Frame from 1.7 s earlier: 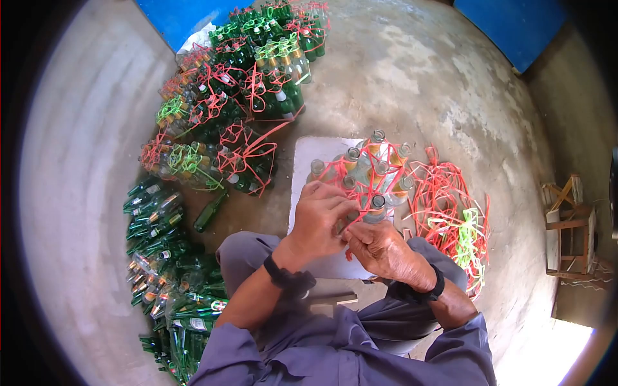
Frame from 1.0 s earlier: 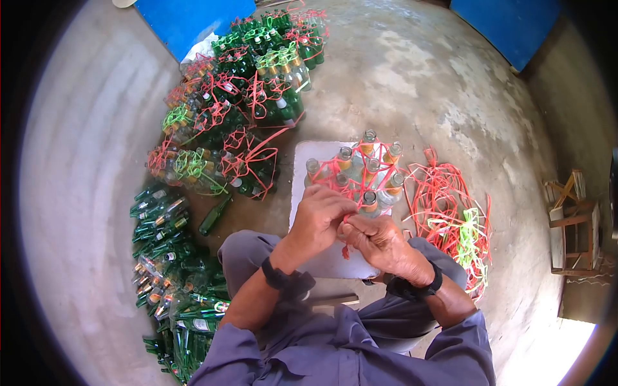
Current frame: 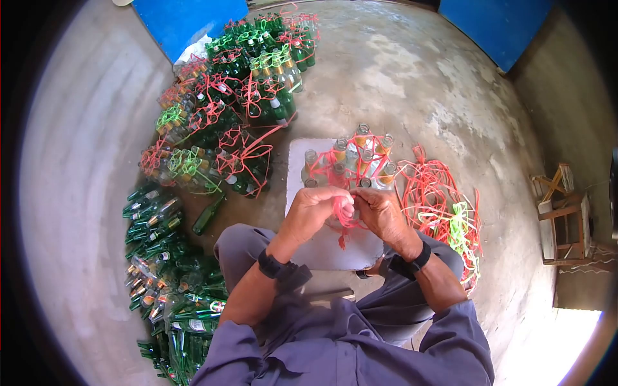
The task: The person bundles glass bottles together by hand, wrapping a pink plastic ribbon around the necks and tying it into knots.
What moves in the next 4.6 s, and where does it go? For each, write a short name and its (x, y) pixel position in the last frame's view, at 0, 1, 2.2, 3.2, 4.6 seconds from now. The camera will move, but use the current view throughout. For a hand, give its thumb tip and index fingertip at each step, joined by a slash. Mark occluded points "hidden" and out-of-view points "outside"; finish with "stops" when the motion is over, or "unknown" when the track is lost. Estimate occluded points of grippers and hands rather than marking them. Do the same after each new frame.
pink plastic ribbon: (344, 210) (350, 196) (355, 190) (360, 210) (328, 220)
left hand: (342, 201)/(351, 201) (345, 187)/(352, 172) (351, 188)/(354, 183) (343, 210)/(346, 190) (331, 209)/(334, 197)
right hand: (355, 207)/(351, 194) (357, 201)/(355, 206) (357, 195)/(353, 203) (359, 210)/(358, 212) (319, 216)/(317, 214)

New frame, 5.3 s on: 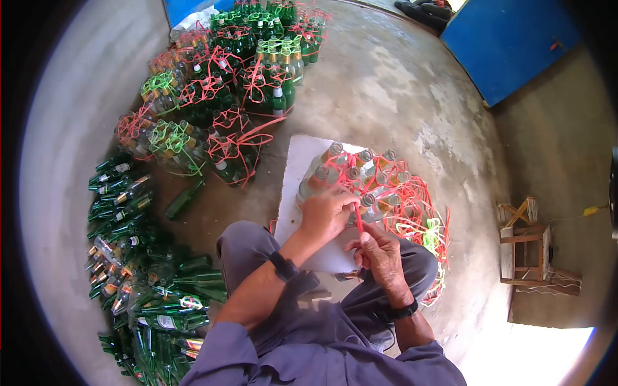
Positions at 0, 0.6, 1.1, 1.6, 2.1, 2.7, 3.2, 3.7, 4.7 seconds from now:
right hand: (367, 231)/(357, 221) (371, 206)/(377, 193) (356, 213)/(365, 209) (353, 204)/(361, 209) (355, 208)/(359, 211) (384, 192)/(377, 196) (383, 189)/(376, 190) (385, 190)/(375, 191) (366, 202)/(359, 206)

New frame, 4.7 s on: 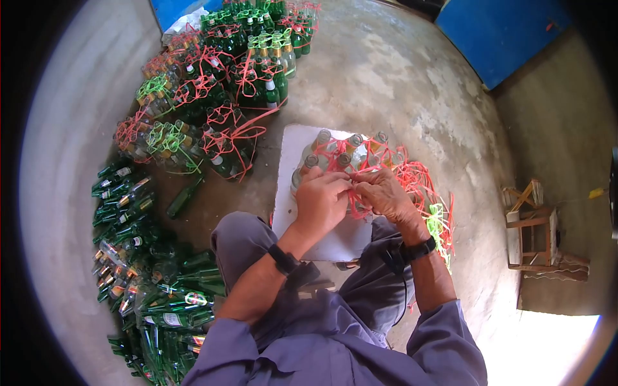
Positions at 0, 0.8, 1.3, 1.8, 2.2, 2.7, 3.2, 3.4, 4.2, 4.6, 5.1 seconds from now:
pink plastic ribbon: (354, 196) (353, 193) (350, 190) (350, 188) (350, 191) (349, 191) (353, 221) (360, 231) (364, 224) (362, 249) (353, 274)
left hand: (346, 191)/(350, 186) (345, 186)/(346, 183) (344, 183)/(346, 178) (344, 183)/(349, 178) (341, 187)/(350, 179) (341, 185)/(348, 181) (347, 217)/(355, 212) (351, 232)/(358, 226) (354, 232)/(359, 225) (357, 282)/(346, 278) (365, 347)/(353, 343)
right hand: (356, 185)/(349, 189) (353, 186)/(343, 185) (354, 185)/(352, 195) (349, 198)/(356, 186) (346, 204)/(354, 186) (350, 204)/(344, 208) (381, 192)/(372, 193) (382, 178)/(371, 182) (380, 161)/(376, 166) (360, 179)/(355, 180) (356, 215)/(346, 214)

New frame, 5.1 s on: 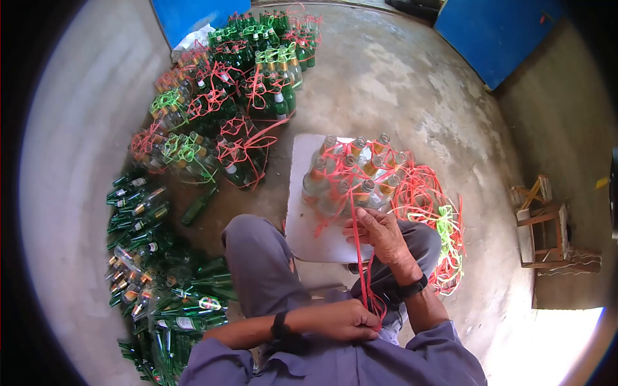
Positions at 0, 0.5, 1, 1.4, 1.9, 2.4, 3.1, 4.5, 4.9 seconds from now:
pink plastic ribbon: (361, 265) (359, 254) (335, 228) (334, 226) (318, 217) (330, 222) (341, 200) (348, 198) (353, 194)
left hand: (375, 337)/(363, 334) (349, 283)/(359, 267) (323, 218)/(334, 228) (333, 208)/(341, 223) (313, 214)/(316, 228) (322, 225)/(327, 231) (339, 202)/(345, 180) (342, 197)/(346, 177) (353, 198)/(363, 177)
right hand: (362, 210)/(353, 210) (373, 194)/(362, 197) (343, 224)/(337, 226) (333, 238)/(331, 239) (328, 231)/(323, 233) (338, 200)/(329, 199) (344, 191)/(341, 193) (355, 196)/(356, 200) (358, 196)/(359, 204)

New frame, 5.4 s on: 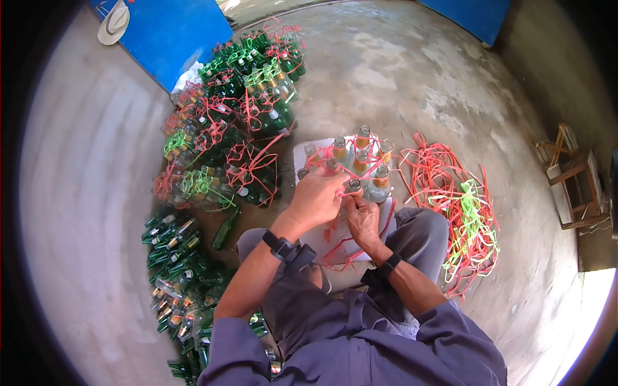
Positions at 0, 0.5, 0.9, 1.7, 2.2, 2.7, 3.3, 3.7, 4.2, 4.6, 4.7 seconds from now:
pink plastic ribbon: (344, 196) (341, 194) (343, 193) (346, 191) (343, 186) (337, 183) (334, 186) (337, 182) (336, 177) stops
left hand: (337, 197)/(347, 177) (339, 194)/(354, 176) (343, 193)/(355, 177) (341, 194)/(355, 179) (337, 187)/(345, 175) (331, 184)/(332, 181) (327, 183)/(329, 182) (329, 170)/(331, 169) (326, 155)/(334, 154) (330, 153)/(333, 153) (331, 153)/(333, 154)
right hand: (348, 197)/(347, 203) (340, 196)/(336, 211) (340, 193)/(336, 211) (340, 192)/(335, 213) (342, 193)/(334, 206) (341, 196)/(334, 204) (343, 194)/(332, 200) stops

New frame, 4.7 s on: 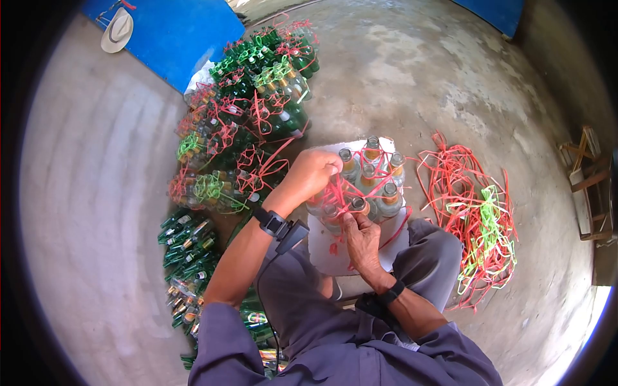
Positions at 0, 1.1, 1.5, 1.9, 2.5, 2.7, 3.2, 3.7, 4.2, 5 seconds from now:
pink plastic ribbon: (340, 194) (347, 204) (352, 215) (357, 220) (354, 222) (354, 224) (348, 226) (344, 229) (344, 230) (341, 241)
left hand: (333, 169)/(337, 170) (333, 168)/(340, 167) (337, 219)/(334, 191) (334, 223)/(335, 194) (334, 221)/(333, 194) (336, 226)/(332, 202) (343, 227)/(341, 214) (340, 225)/(340, 217) (343, 224)/(343, 215) (346, 222)/(345, 215)
right hand: (349, 212)/(339, 217) (363, 220)/(355, 229) (360, 225)/(356, 237) (367, 236)/(365, 247) (363, 238)/(363, 248) (362, 239)/(362, 249) (351, 241)/(350, 249) (341, 246)/(341, 252) (341, 247)/(341, 255) (395, 175)/(408, 163)

